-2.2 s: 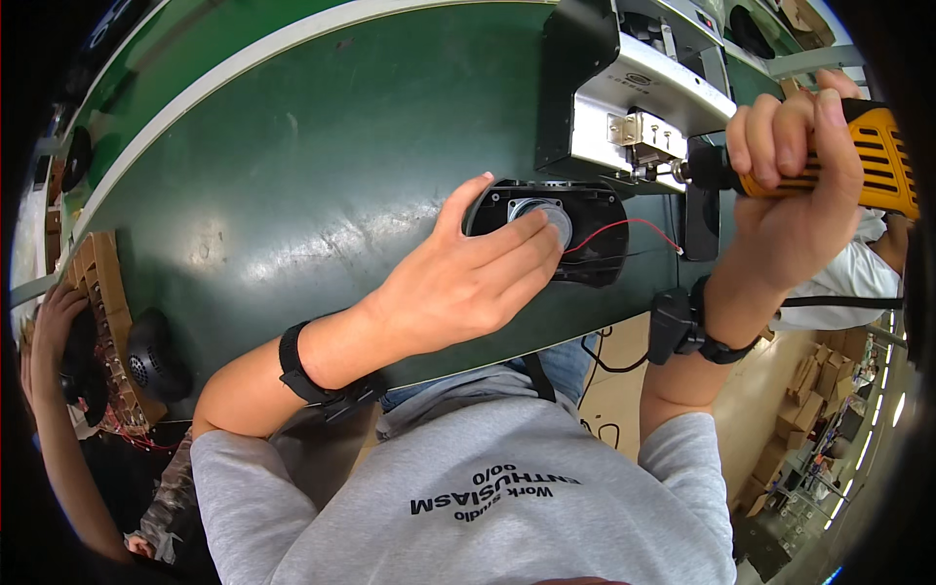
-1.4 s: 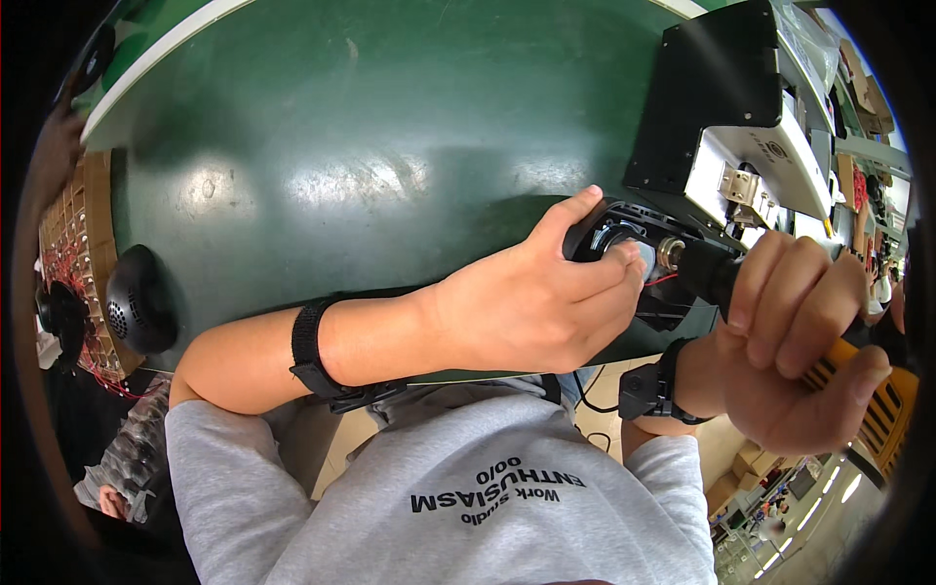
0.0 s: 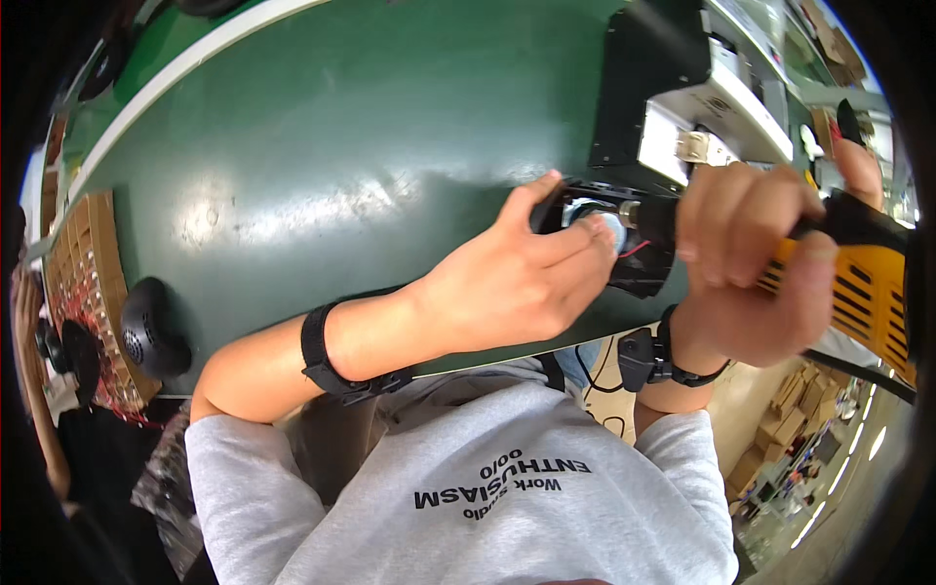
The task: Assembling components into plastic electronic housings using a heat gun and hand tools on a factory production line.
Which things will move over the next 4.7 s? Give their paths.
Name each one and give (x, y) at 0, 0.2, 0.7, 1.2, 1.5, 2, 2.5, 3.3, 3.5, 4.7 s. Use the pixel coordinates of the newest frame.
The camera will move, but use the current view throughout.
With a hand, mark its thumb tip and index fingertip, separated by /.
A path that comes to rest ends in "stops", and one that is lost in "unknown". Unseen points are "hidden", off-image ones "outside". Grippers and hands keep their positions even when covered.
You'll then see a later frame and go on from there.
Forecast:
yellow electric screwdriver: (804, 263) (850, 269) (846, 248) (806, 366) (808, 367) (802, 363) (801, 360) (785, 316) (783, 309) (771, 305)
black plastic housing with speaker: (607, 234) (591, 238) (585, 236) (589, 234) (594, 236) (596, 235) (604, 238) (603, 235) (604, 236) hidden
left hand: (571, 274)/(594, 254) (560, 274)/(581, 257) (551, 274)/(580, 256) (580, 282)/(602, 246) (580, 262)/(596, 247) (578, 260)/(599, 245) (580, 265)/(608, 245) (569, 290)/(597, 262) (569, 290)/(598, 263) unknown

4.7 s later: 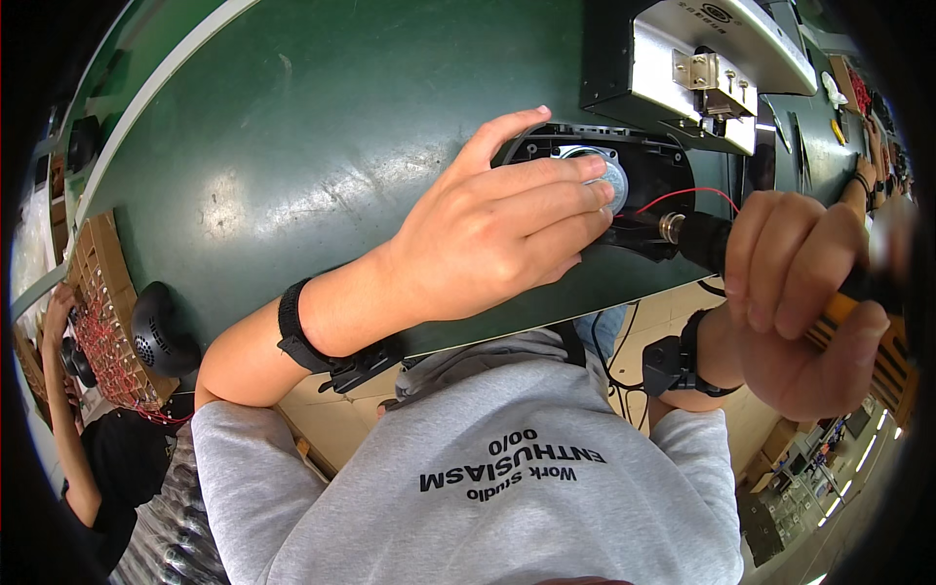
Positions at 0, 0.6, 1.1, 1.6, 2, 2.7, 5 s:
yellow electric screwdriver: (804, 281) (806, 292) (800, 303) (796, 313) (792, 307) hidden hidden
black plastic housing with speaker: hidden (606, 189) (604, 188) (603, 186) (595, 189) (558, 263) hidden
right hand: (869, 354)/(890, 256) (865, 361)/(890, 242) (857, 382)/(885, 279) (844, 377)/(877, 250) (843, 370)/(873, 252) (829, 332)/(874, 185) (574, 198)/(577, 229)

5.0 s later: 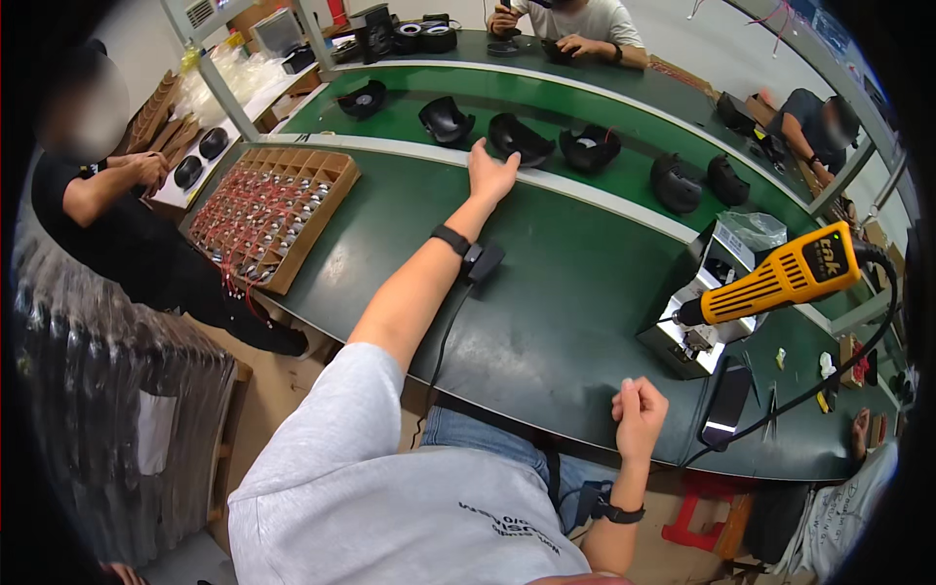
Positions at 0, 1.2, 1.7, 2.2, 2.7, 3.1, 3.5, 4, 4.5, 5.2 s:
black plastic housing with speaker: (361, 99) (361, 99) (361, 99) (361, 99) (361, 99) (361, 99) (361, 99) (361, 99) (361, 99) (594, 239)
left hand: (519, 151)/(484, 141) (526, 167)/(519, 162) (520, 201)/(511, 198) (542, 197)/(534, 195) (530, 196)/(523, 189) (529, 198)/(522, 190) (535, 190)/(527, 183) (499, 156)/(489, 149) (432, 123)/(401, 91) (543, 278)/(569, 223)

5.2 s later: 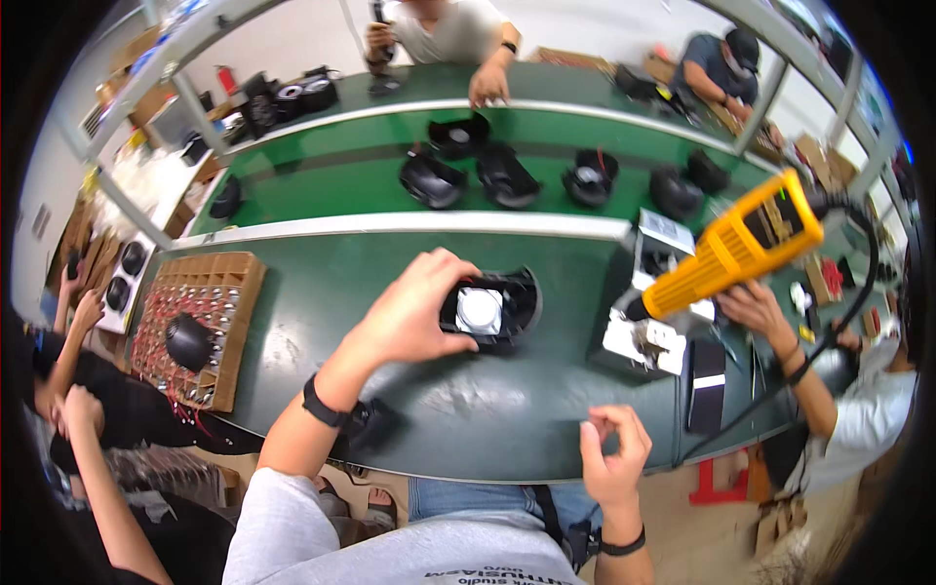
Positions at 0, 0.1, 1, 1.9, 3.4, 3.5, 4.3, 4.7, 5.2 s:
yellow electric screwdriver: (727, 250) (727, 250) (727, 250) (727, 250) (670, 374) (666, 381) (664, 409) stops
black plastic housing with speaker: (490, 310) (543, 361) (550, 409) (549, 406) (563, 411) stops
left hand: (466, 338)/(474, 274) (507, 388)/(525, 325) (514, 456)/(564, 379) (539, 468)/(567, 394) (532, 456)/(556, 427) stops
right hand: (588, 425)/(595, 413) (585, 426)/(595, 410) (576, 435)/(581, 423) (557, 436)/(580, 418) (697, 384)/(705, 301) (688, 395)/(705, 320) (616, 418)/(657, 385) (610, 423)/(652, 387) (609, 424)/(651, 390)

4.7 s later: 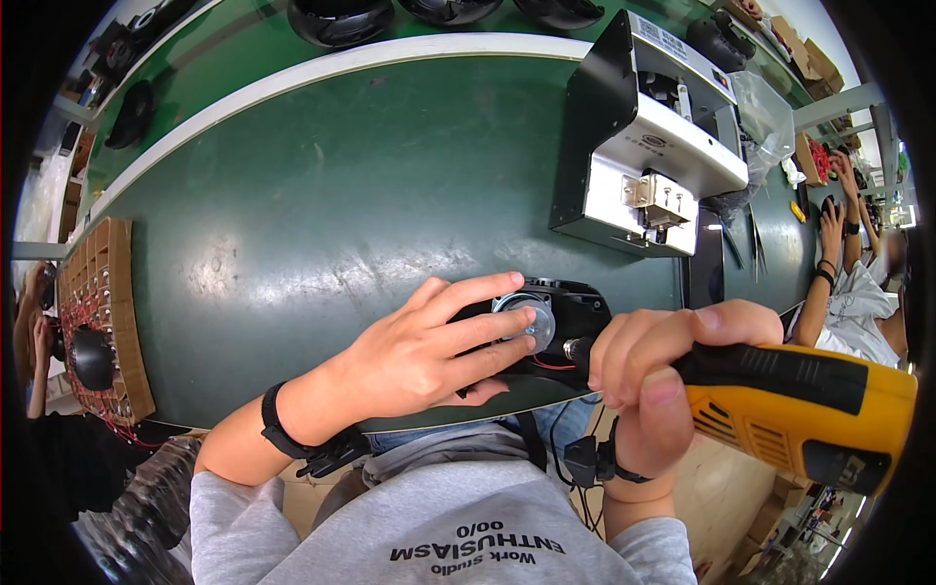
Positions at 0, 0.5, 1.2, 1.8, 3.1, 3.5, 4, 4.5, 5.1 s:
yellow electric screwdriver: (760, 398) (761, 404) (783, 388) (874, 217) (866, 322) (822, 400) (807, 421) (803, 434) (840, 389)
black plastic housing with speaker: (535, 329) (535, 331) (536, 329) (537, 321) (560, 309) (566, 302) (563, 303) (565, 302) (569, 312)
left hand: (492, 383)/(526, 345) (492, 384)/(525, 346) (492, 381)/(526, 348) (516, 373)/(539, 342) (541, 355)/(557, 329) (556, 357)/(568, 328) (563, 361)/(548, 337) (565, 365)/(553, 336) (548, 368)/(567, 332)
right hand: (630, 374)/(702, 307) (628, 376)/(699, 309) (707, 360)/(761, 272) (851, 152)/(857, 138) (878, 268)/(884, 208) (852, 441)/(879, 341) (821, 476)/(861, 375) (822, 483)/(867, 391) unknown

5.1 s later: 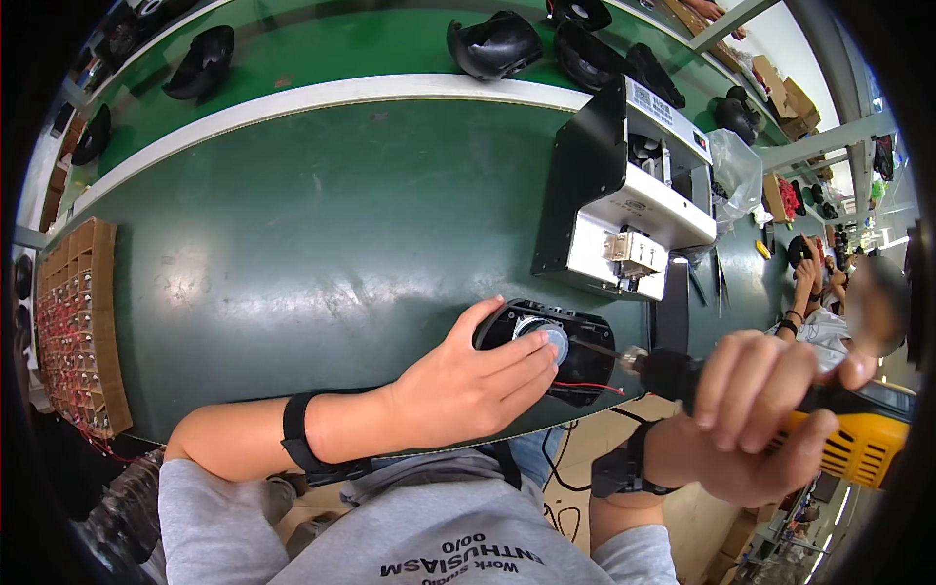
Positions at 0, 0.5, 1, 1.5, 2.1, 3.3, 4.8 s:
yellow electric screwdriver: (790, 412) (728, 375) (716, 358) (705, 345) (734, 337) (814, 301) (769, 428)
left hand: (526, 400)/(544, 368) (525, 395)/(543, 371) (526, 396)/(544, 372) (523, 397)/(541, 367) (516, 392)/(535, 368) (505, 387)/(535, 358) (522, 370)/(535, 361)
right hand: (826, 431)/(854, 358) (711, 381)/(750, 311) (698, 373)/(731, 310) (658, 344)/(692, 299) (626, 324)/(683, 268) (815, 273)/(820, 217) (798, 449)/(820, 384)

